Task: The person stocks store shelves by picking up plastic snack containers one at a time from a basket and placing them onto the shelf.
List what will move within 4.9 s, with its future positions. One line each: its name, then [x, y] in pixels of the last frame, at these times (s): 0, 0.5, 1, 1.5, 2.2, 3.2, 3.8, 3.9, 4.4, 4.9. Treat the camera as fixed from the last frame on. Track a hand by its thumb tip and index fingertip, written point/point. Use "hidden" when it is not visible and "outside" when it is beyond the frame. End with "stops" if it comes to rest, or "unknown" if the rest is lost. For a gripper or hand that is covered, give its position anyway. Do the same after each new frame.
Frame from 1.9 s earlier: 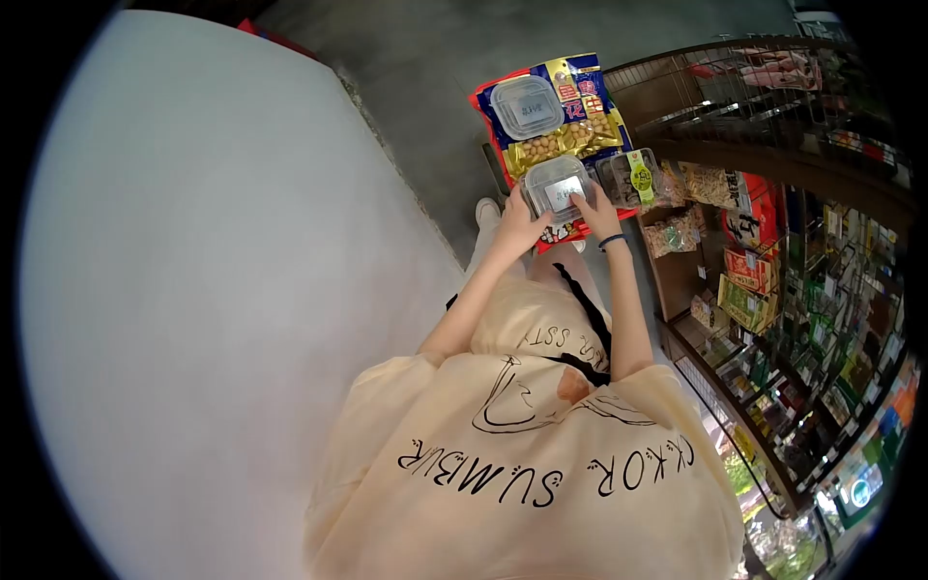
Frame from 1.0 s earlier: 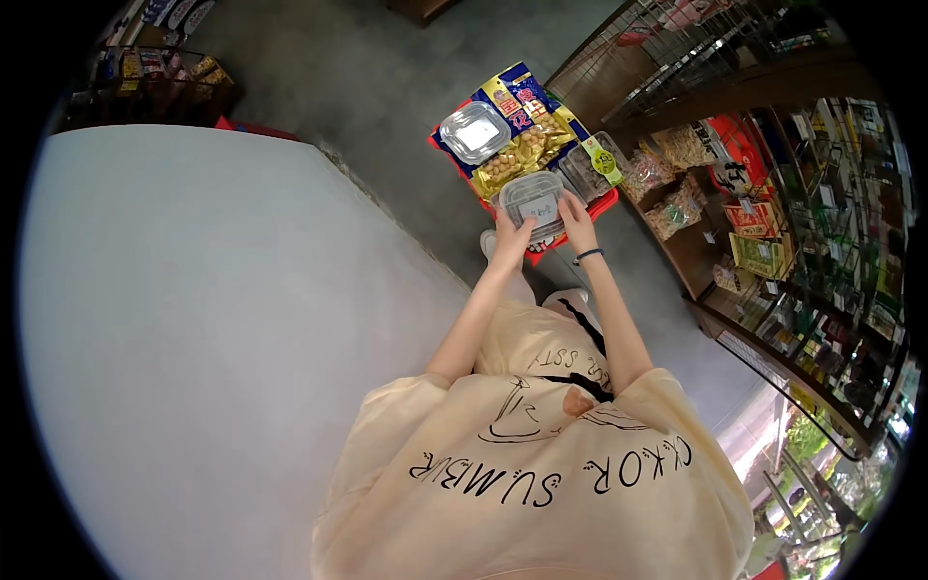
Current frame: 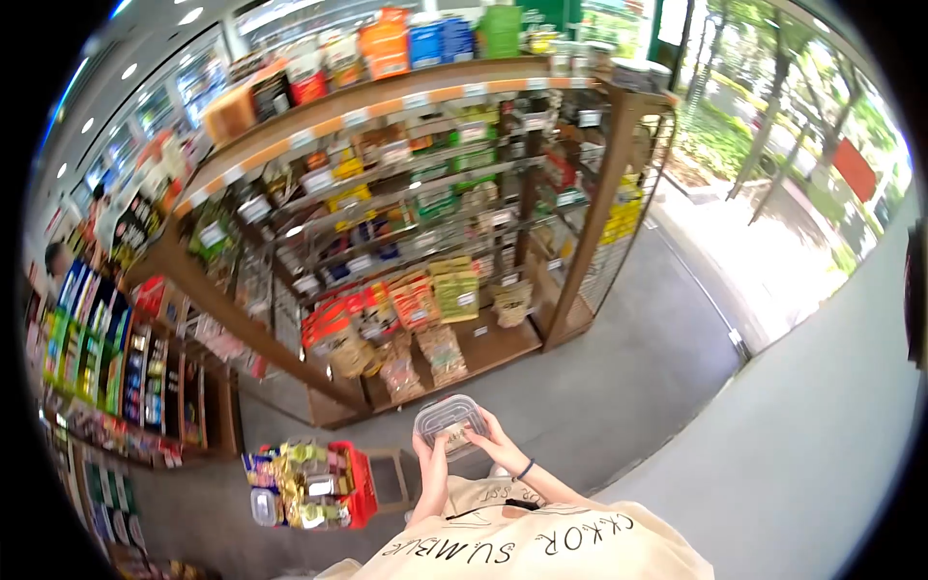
clear square container with white label: [451, 425] [553, 334] [569, 176] [542, 50] [521, 38] [522, 52] stops
left hand: [444, 435]/[424, 419] [548, 351]/[514, 316] [568, 189]/[532, 150] [547, 61]/[513, 34] [521, 43]/[491, 35] [522, 53]/[492, 49] [523, 55]/[495, 50] [525, 54]/[496, 49] [513, 61]/[476, 41] [424, 149]/[390, 132]
right hand: [469, 437]/[472, 407] [571, 356]/[585, 326] [580, 205]/[608, 169] [559, 67]/[571, 45] [535, 47]/[543, 24] [539, 41]/[539, 25] [540, 40]/[535, 27] [542, 40]/[536, 27] [552, 47]/[547, 25] [486, 124]/[462, 97]

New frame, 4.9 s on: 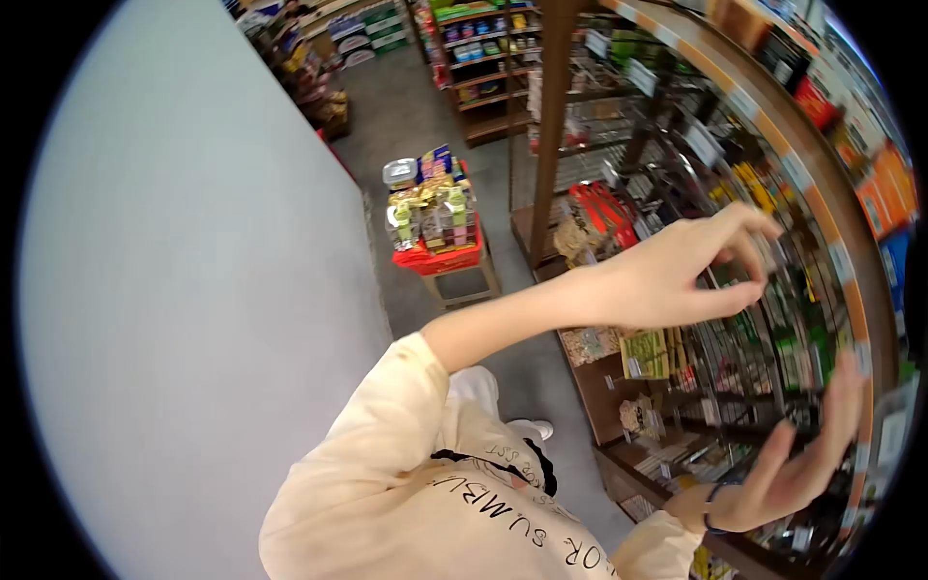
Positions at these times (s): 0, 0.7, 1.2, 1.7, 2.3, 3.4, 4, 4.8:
clear square container with white label: [400, 173] [400, 173] [400, 173] [400, 173] [401, 172] [378, 163] [404, 212] [523, 364]
left hand: [750, 303]/[770, 234] [382, 271]/[393, 267] [381, 201]/[389, 202] [385, 184]/[385, 186] [387, 170]/[380, 178] [366, 171]/[363, 169] [387, 219]/[387, 205] [503, 361]/[520, 323]
right hand: [788, 419]/[836, 365] [419, 240]/[414, 241] [409, 184]/[406, 189] [418, 182]/[423, 182] [410, 175]/[426, 171] [389, 166]/[398, 162] [407, 230]/[421, 228] [501, 388]/[538, 397]

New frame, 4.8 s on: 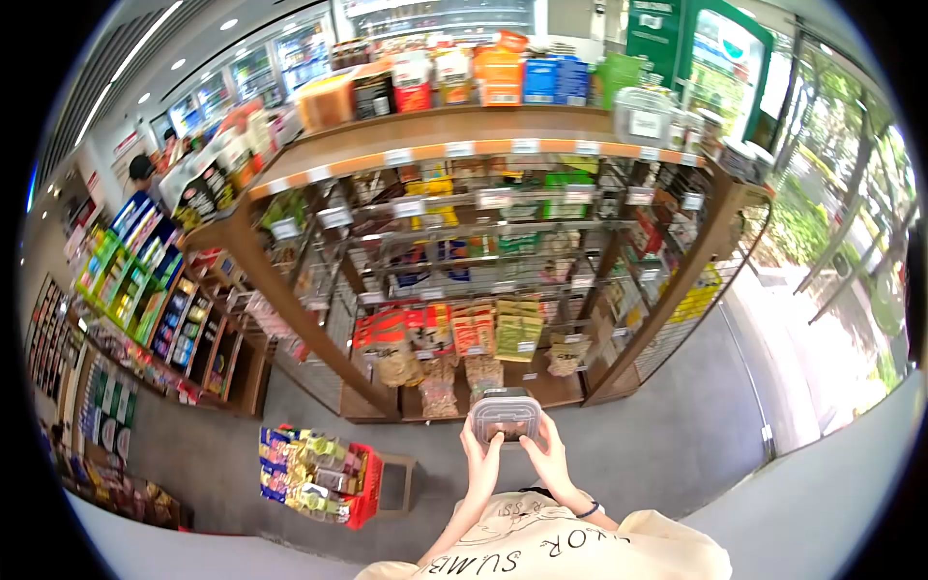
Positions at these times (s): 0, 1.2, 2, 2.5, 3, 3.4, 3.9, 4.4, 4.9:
clear square container with white label: [506, 418] [617, 171] [583, 88] [577, 106] [576, 105] [577, 109] [583, 110] stops
left hand: [499, 435]/[469, 414] [606, 199]/[573, 157] [583, 91]/[545, 72] [575, 109]/[547, 101] [572, 115]/[548, 104] [574, 118]/[545, 105] [581, 121]/[546, 105] [576, 122]/[545, 101] [569, 299]/[565, 261]
right hand: [524, 438]/[538, 409] [641, 215]/[659, 172] [598, 93]/[615, 70] [587, 107]/[610, 81] [586, 110]/[610, 80] [588, 119]/[608, 82] [595, 115]/[610, 78] [597, 114]/[614, 78] [677, 224]/[675, 206]

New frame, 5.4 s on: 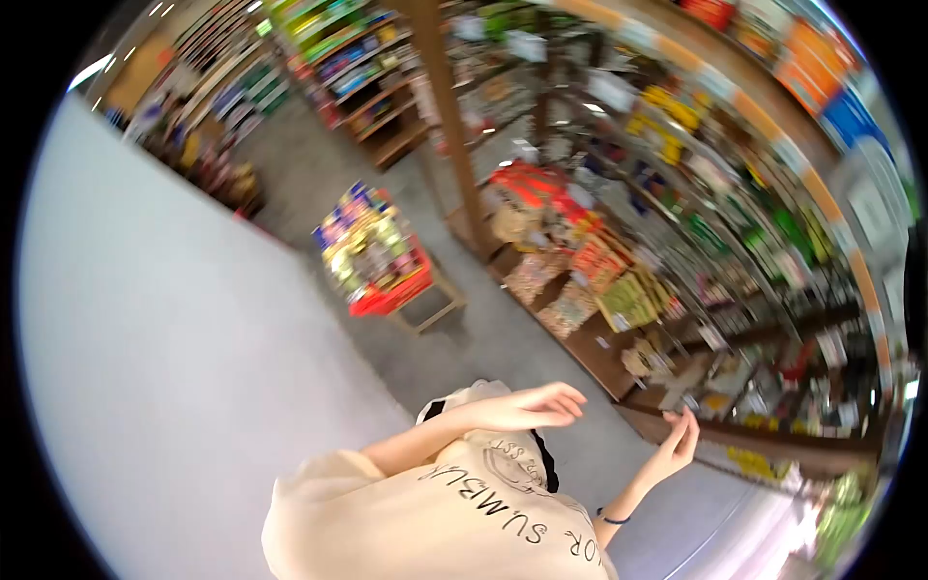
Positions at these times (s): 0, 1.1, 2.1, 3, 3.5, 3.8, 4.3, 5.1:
clear dried fruit box with green label: [348, 273] [348, 273] [350, 270] [337, 286] [368, 303] [455, 331] [610, 412] [794, 108]
left hand: [566, 418]/[583, 403] [344, 353]/[349, 344] [335, 270]/[330, 279] [328, 287]/[319, 289] [362, 316]/[349, 299] [443, 353]/[426, 311] [578, 440]/[581, 371] [779, 161]/[735, 15]
right hand: [685, 417]/[683, 407] [375, 354]/[381, 340] [359, 263]/[365, 256] [342, 293]/[354, 278] [371, 316]/[390, 298] [457, 362]/[489, 344] [589, 453]/[646, 449] [779, 201]/[856, 189]

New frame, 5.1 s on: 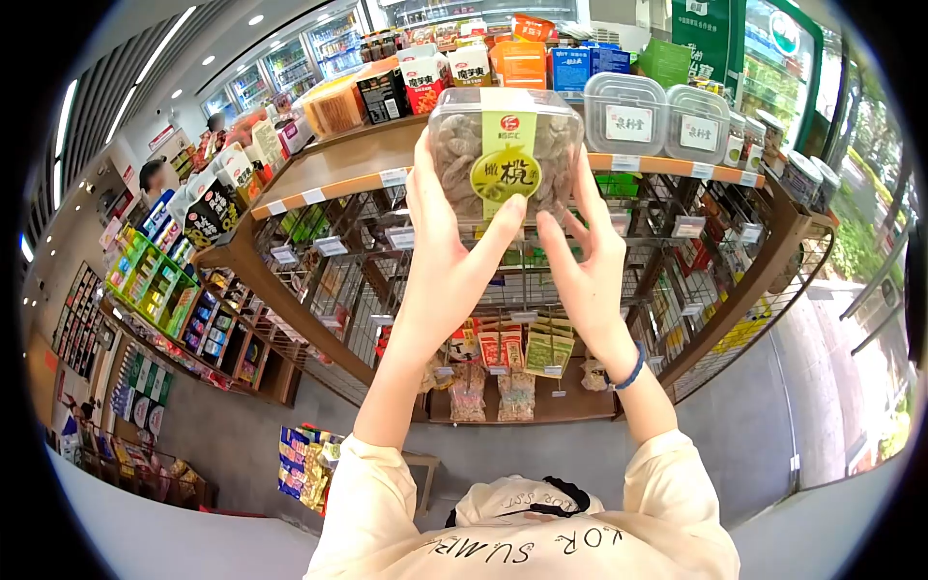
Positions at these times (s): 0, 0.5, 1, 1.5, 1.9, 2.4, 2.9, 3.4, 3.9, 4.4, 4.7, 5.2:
clear dried fruit box with green label: [506, 159] [504, 86] [521, 82] [518, 87] [521, 103] [521, 107] [530, 102] [536, 93] [536, 90] [528, 84] [516, 94] hidden
left hand: [519, 208]/[433, 134] [502, 88]/[464, 63] [516, 78]/[486, 62] [505, 88]/[474, 76] [509, 102]/[479, 96] [511, 123]/[479, 100] [525, 102]/[477, 97] [532, 99]/[495, 89] [528, 102]/[495, 87] [524, 86]/[501, 53] [456, 267]/[452, 231] [510, 500]/[507, 489]
right hand: [545, 221]/[586, 150] [542, 119]/[576, 70] [551, 104]/[576, 68] [536, 109]/[563, 72] [530, 121]/[571, 79] [555, 102]/[544, 70] [561, 79]/[545, 60] [555, 63]/[549, 60] [552, 67]/[545, 62] [554, 69]/[550, 65] [540, 87]/[541, 70] [474, 420]/[454, 403]

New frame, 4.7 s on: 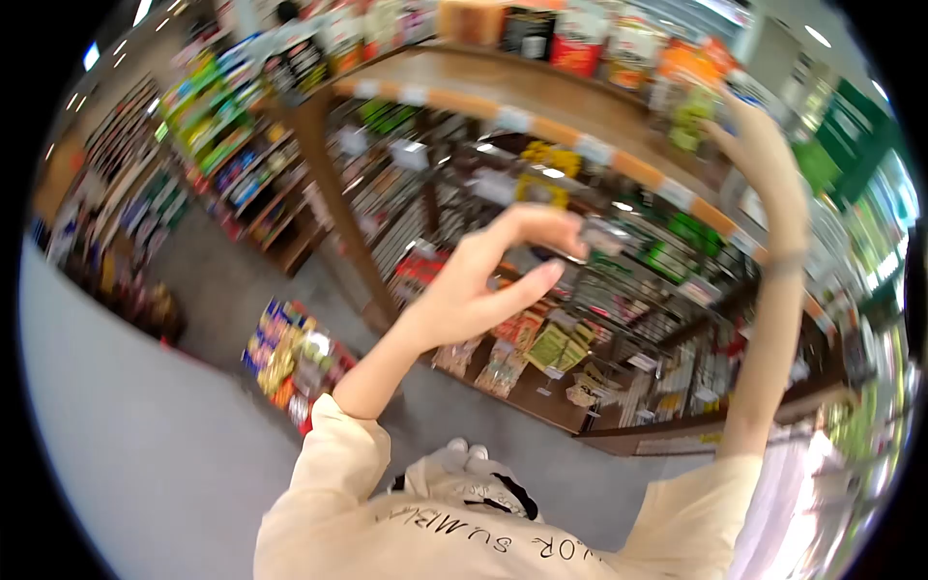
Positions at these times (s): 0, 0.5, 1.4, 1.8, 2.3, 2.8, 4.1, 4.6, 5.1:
clear dried fruit box with green label: [690, 115] hidden hidden hidden hidden hidden hidden hidden [642, 101]
clear dried fruit box with green label: [319, 349] [319, 349] [319, 349] [319, 349] [319, 349] [318, 354] [307, 359] [304, 396] [353, 386]
left hand: [553, 268]/[569, 226] [459, 485]/[461, 471] [316, 470]/[317, 457] [309, 448]/[312, 438] [300, 376]/[305, 377] [305, 359]/[301, 369] [297, 357]/[296, 360] [303, 412]/[286, 398] [341, 412]/[325, 379]
right hand: [712, 121]/[719, 105] [472, 407]/[460, 378] [391, 456]/[399, 447] [366, 422]/[370, 409] [338, 356]/[344, 334] [329, 350]/[332, 340] [325, 359]/[327, 352] [320, 402]/[323, 384] [363, 410]/[382, 396]

